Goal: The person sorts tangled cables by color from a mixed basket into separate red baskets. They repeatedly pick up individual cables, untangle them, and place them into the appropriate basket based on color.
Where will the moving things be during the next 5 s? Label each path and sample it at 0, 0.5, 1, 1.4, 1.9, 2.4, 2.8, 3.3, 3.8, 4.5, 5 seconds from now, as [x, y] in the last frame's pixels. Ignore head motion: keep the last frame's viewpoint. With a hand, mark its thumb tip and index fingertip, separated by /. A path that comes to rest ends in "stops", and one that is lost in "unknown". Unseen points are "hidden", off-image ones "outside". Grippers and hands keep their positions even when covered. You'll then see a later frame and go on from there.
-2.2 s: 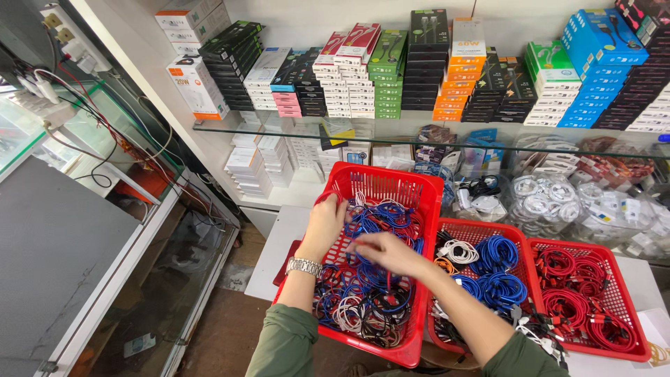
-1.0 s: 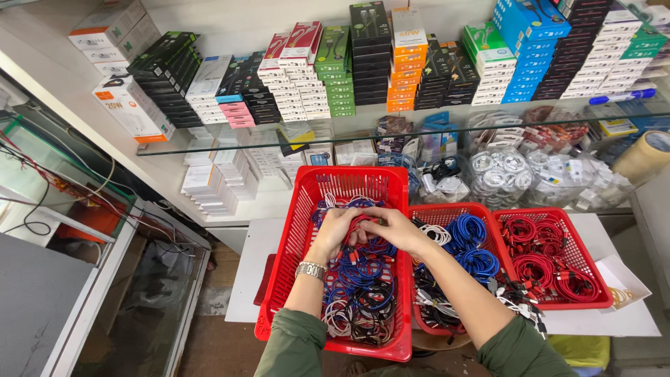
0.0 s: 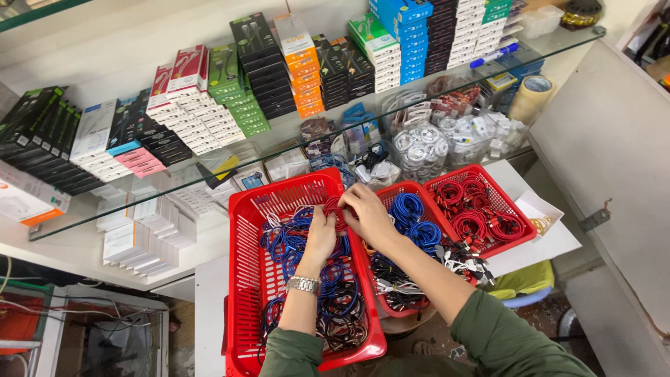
red cable: [336, 212] [388, 215] [472, 191] [474, 198] [477, 194] [448, 195] stops
tangled bunch of mixed cables: [309, 272] [309, 272] [309, 272] [309, 272] [309, 272] [309, 272] [309, 272] [307, 269] [292, 250] [284, 253] [281, 255]
left hand: [332, 212]/[334, 208] [401, 202]/[399, 203] [467, 184]/[464, 175] [483, 197]/[481, 183] [482, 198]/[485, 187] [400, 193]/[407, 186] [316, 227]/[323, 220] [267, 250]/[274, 243] [288, 264]/[290, 266] [257, 230]/[265, 229] [257, 252]/[225, 237]
right hand: [344, 214]/[344, 205] [409, 208]/[403, 205] [501, 191]/[497, 183] [493, 186]/[496, 183] [497, 181]/[501, 173] [412, 180]/[411, 177] [333, 218]/[333, 214] [320, 306]/[316, 276] [300, 234]/[300, 216] [312, 249]/[313, 235] [313, 220]/[309, 215]

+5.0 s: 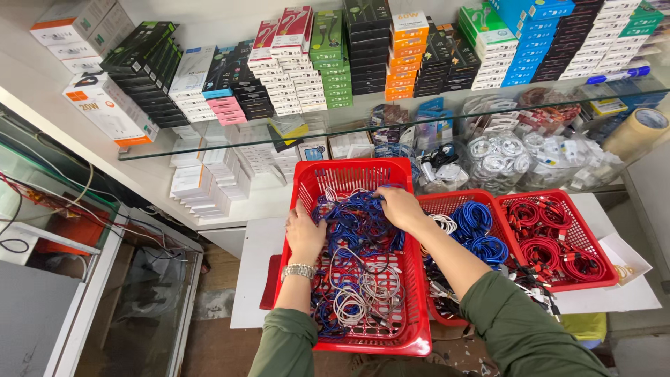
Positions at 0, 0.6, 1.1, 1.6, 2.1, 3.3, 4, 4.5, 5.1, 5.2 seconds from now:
black cable: [366, 204] [392, 176] [426, 182] [393, 199] [401, 181] [386, 196] [369, 196] [399, 201] [375, 204] [376, 205]
tangled bunch of mixed cables: [352, 230] [381, 242] stops
left hand: [322, 221]/[295, 199] [382, 209]/[385, 207] [401, 216]/[401, 209] [377, 196]/[382, 193] [298, 209]/[298, 206] [379, 195]/[395, 216] [381, 208]/[373, 208] [416, 210]/[408, 208] [366, 207]/[364, 222] [367, 196]/[370, 210]
right hand: [383, 204]/[379, 198] [406, 149]/[403, 152] [449, 130]/[445, 134] [396, 203]/[393, 203] [508, 156]/[507, 156] [409, 172]/[407, 174] [409, 198]/[412, 198] [403, 193]/[404, 194] [465, 157]/[472, 153] [440, 178]/[439, 161]

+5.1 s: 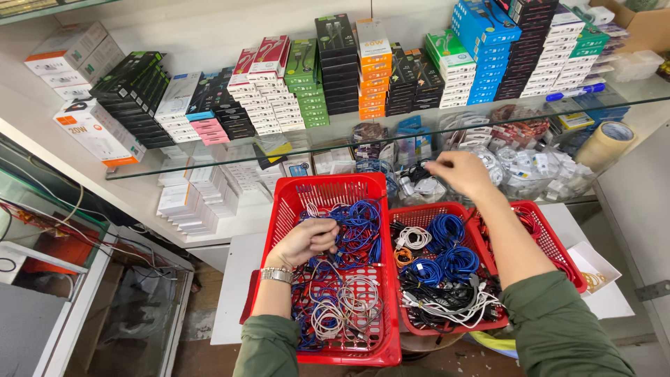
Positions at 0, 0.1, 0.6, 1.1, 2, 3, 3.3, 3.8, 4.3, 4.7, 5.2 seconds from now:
black cable: [343, 218] [344, 219] [329, 217] [351, 216] [356, 198] [379, 204] [374, 204] [385, 208] [379, 208] [392, 203] [412, 217]
left hand: [332, 221]/[331, 235] [333, 210]/[335, 224] [321, 189]/[329, 188] [347, 214]/[350, 232] [342, 185]/[352, 197] [372, 207]/[377, 206] [367, 202]/[363, 203] [378, 202]/[384, 204] [374, 201]/[375, 204] [391, 203]/[385, 203] [407, 214]/[410, 212]
right hand: [428, 171]/[436, 168] [406, 192]/[404, 176] [340, 247]/[336, 250] [384, 194]/[380, 199] [371, 210]/[364, 211] [390, 202]/[385, 195] [394, 203]/[396, 198] [403, 213]/[392, 198] [399, 215]/[403, 222] [403, 204]/[408, 199] [430, 213]/[422, 207]

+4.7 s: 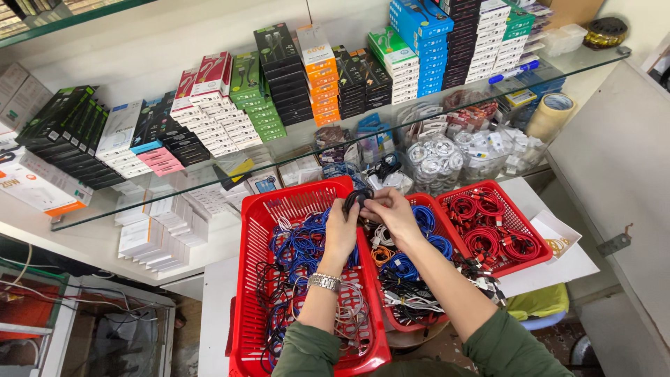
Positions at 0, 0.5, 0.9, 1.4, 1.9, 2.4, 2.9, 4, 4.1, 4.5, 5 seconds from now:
black cable: [359, 203] [381, 214] [389, 224] [383, 232] stops
blue cable: hidden hidden [339, 213] [339, 213] [319, 221] [317, 204] [315, 237] [295, 232] [304, 232] [283, 202] [284, 232]
left hand: [357, 204]/[352, 204] [376, 212]/[378, 209] [377, 225]/[366, 216] [348, 228]/[355, 224] [308, 241]/[308, 235] [333, 238]/[329, 233] [299, 229]/[300, 219] [264, 226]/[257, 233] [297, 220]/[289, 217] [263, 214]/[275, 212] [261, 236]/[265, 234]
right hand: [370, 203]/[374, 197] [396, 207]/[390, 202] [398, 218]/[396, 217] [377, 206]/[381, 197] [324, 218]/[328, 219] [308, 175]/[301, 169] [324, 250]/[324, 246] [318, 221]/[317, 229] [314, 222]/[314, 228] [317, 214]/[318, 222] [316, 214]/[318, 217]

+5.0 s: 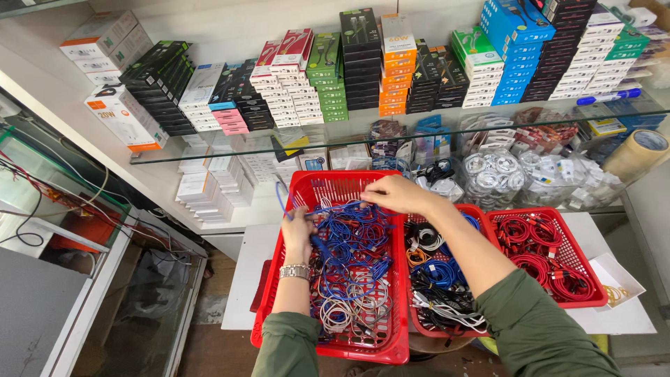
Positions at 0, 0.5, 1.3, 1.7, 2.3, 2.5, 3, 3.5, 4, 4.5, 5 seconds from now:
blue cable: [327, 208] [330, 197] [356, 193] [380, 189] [371, 189] [366, 204] [371, 177] [365, 197] [352, 199] [344, 199] [361, 209]
left hand: [303, 207]/[307, 207] [331, 197]/[343, 201] [340, 184]/[340, 177] [336, 171]/[339, 176] [355, 198]/[359, 206] [357, 203]/[363, 210] [360, 177]/[369, 178] [351, 204]/[356, 214] [351, 172]/[358, 174] [339, 211]/[332, 205] [312, 218]/[307, 225]
right hand: [365, 197]/[365, 201] [402, 190]/[402, 198] [440, 210]/[436, 214] [421, 192]/[412, 192] [391, 186]/[388, 187] [369, 201]/[367, 192] [390, 185]/[383, 188] [386, 185]/[381, 193] [361, 228]/[351, 230] [405, 222]/[409, 219] [436, 206]/[443, 185]

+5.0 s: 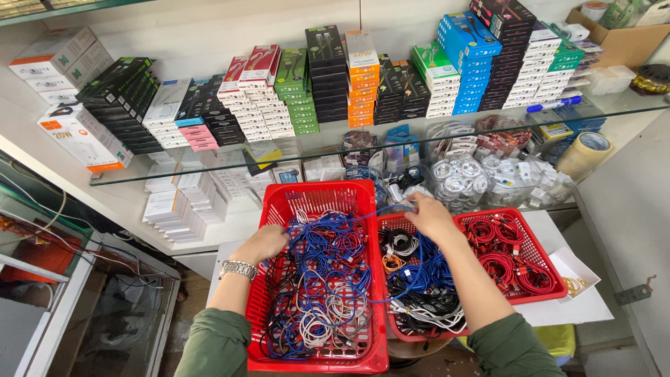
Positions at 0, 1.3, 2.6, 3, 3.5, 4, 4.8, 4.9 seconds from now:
blue cable: [335, 223] [321, 212] [341, 215] [304, 197] [338, 234] [336, 220] [344, 225] [342, 225]
left hand: [287, 236]/[283, 243] [293, 220]/[284, 220] [318, 235]/[311, 241] [284, 179]/[296, 181] [330, 220]/[327, 240] [335, 214]/[337, 223] [339, 232]/[329, 223] [337, 231]/[327, 222]
right hand: [407, 215]/[412, 195] [387, 214]/[380, 203] [409, 191]/[405, 199] [340, 255]/[344, 258] [363, 217]/[354, 217] [346, 234]/[348, 229] [376, 227]/[372, 220] [367, 228]/[369, 221]

